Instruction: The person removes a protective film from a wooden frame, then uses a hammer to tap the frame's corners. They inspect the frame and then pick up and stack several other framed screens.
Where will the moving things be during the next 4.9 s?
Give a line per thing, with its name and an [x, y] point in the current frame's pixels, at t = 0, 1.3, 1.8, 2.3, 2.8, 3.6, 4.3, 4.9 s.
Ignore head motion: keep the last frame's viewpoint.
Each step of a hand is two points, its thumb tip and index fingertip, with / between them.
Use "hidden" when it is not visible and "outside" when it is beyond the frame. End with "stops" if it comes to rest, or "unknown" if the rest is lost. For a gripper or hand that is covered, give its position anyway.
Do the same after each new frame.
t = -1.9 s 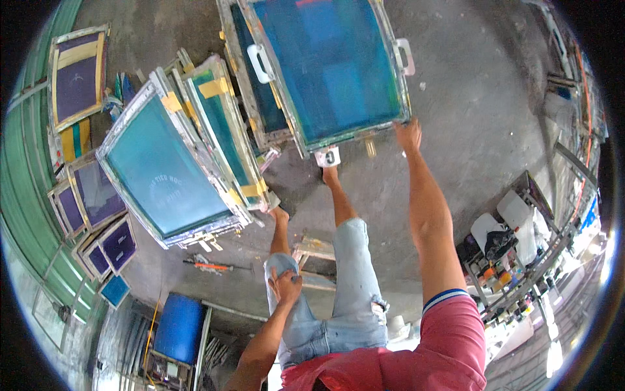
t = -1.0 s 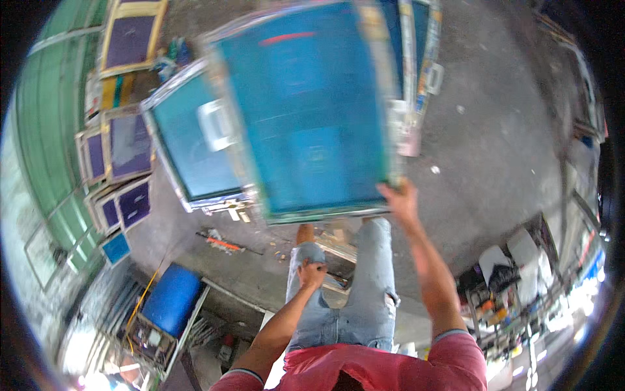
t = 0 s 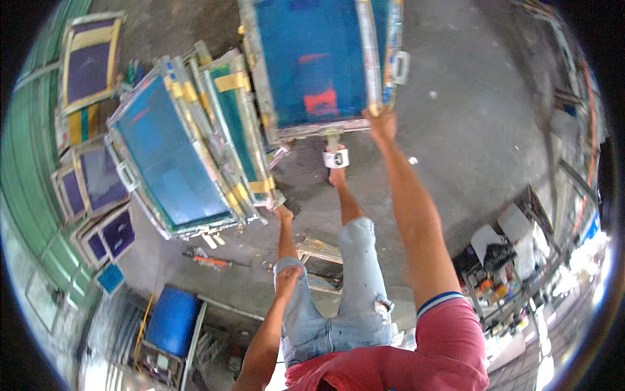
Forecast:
blue printing screen with red patches: [311, 59] [157, 161] [156, 158] [156, 158] [156, 158] hidden hidden hidden
blue printing screen with beige flower spot: [384, 41] [384, 41] [384, 41] [349, 39] [275, 70] [153, 159] stops
teal and grey printing screen with orange patch: hidden hidden hidden hidden hidden [316, 63] [329, 53] [162, 152]
left hand: [298, 268]/[300, 268] [331, 257]/[311, 242] [342, 252]/[323, 235] [354, 250]/[342, 242] [350, 246]/[339, 242] [339, 249]/[329, 244] [335, 246]/[325, 239] [339, 243]/[327, 238]
right hand: [364, 110]/[384, 103] [209, 208]/[220, 202] [356, 128]/[365, 128] [381, 102]/[387, 100] [393, 147]/[394, 138] [248, 189]/[256, 192] [377, 106]/[382, 103] [276, 208]/[280, 192]

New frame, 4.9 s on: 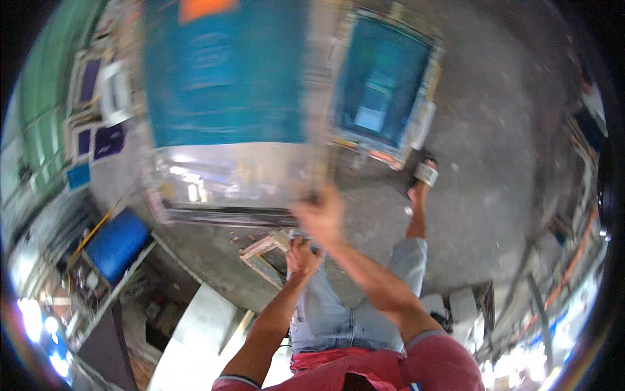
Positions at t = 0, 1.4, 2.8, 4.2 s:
teal and grey printing screen with orange patch: [229, 98] [183, 82] hidden hidden
teal printing screen with pale rectangle: [381, 83] [386, 91] [181, 92] [181, 92]
wooden printing screen with red and yellow ink: hidden hidden [381, 105] [402, 115]
right hand: [299, 201]/[307, 189] [406, 147]/[414, 151] [228, 199]/[230, 189] [423, 173]/[425, 171]

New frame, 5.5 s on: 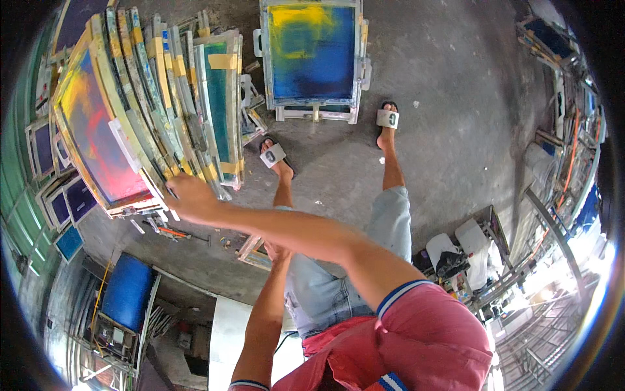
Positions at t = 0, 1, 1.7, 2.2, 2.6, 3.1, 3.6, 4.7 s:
blue printing screen with yellow ink: [312, 54] [316, 57] [436, 127] [443, 100] [448, 82] stops
left hand: [294, 228]/[285, 222] [303, 239]/[292, 229] [315, 233]/[305, 228] stops
right hand: [172, 198]/[177, 190] [364, 92]/[371, 90] [469, 175]/[471, 176] [487, 127]/[492, 132] [493, 80]/[494, 84] [487, 76]/[488, 78] stops

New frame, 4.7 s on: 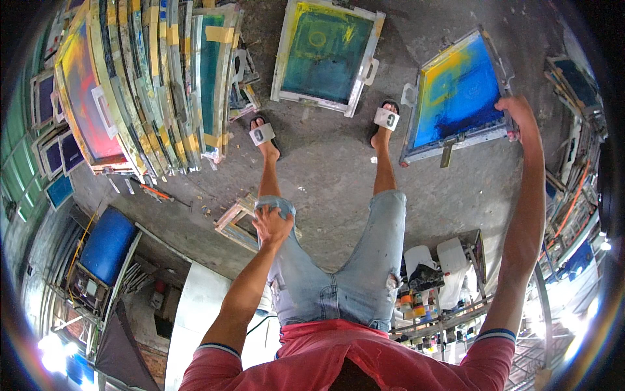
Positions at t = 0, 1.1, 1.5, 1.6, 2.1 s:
right hand: [498, 103]/[501, 109] [499, 107]/[501, 114] [497, 111]/[500, 115] [498, 116]/[502, 120] [501, 126]/[505, 132]

